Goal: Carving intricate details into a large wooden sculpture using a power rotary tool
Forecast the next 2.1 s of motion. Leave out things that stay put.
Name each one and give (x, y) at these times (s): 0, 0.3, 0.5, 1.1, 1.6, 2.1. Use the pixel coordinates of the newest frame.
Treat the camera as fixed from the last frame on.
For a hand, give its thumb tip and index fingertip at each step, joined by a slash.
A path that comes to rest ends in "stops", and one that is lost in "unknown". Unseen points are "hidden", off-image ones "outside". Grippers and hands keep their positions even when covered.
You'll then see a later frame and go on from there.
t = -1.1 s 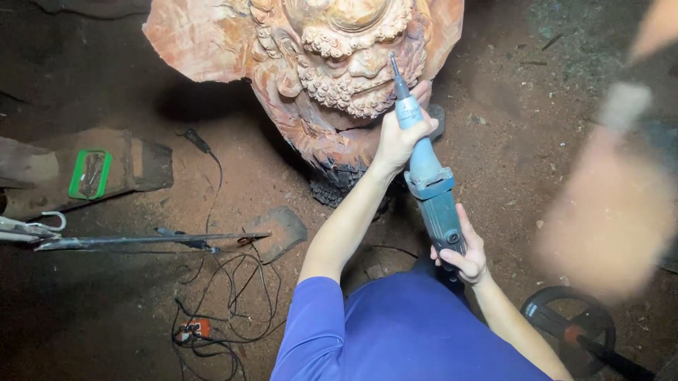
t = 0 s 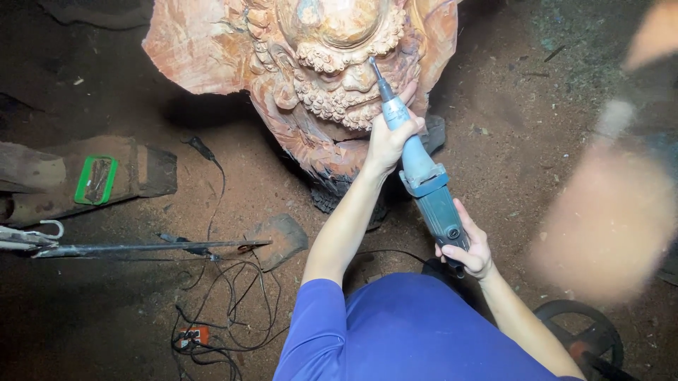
blue power rotary grinder: (423, 178) (423, 178) (423, 180) (409, 186) stops
left hand: (425, 123)/(423, 124) (423, 122)/(422, 125) (433, 117)/(428, 119) (406, 126)/(402, 121) stops

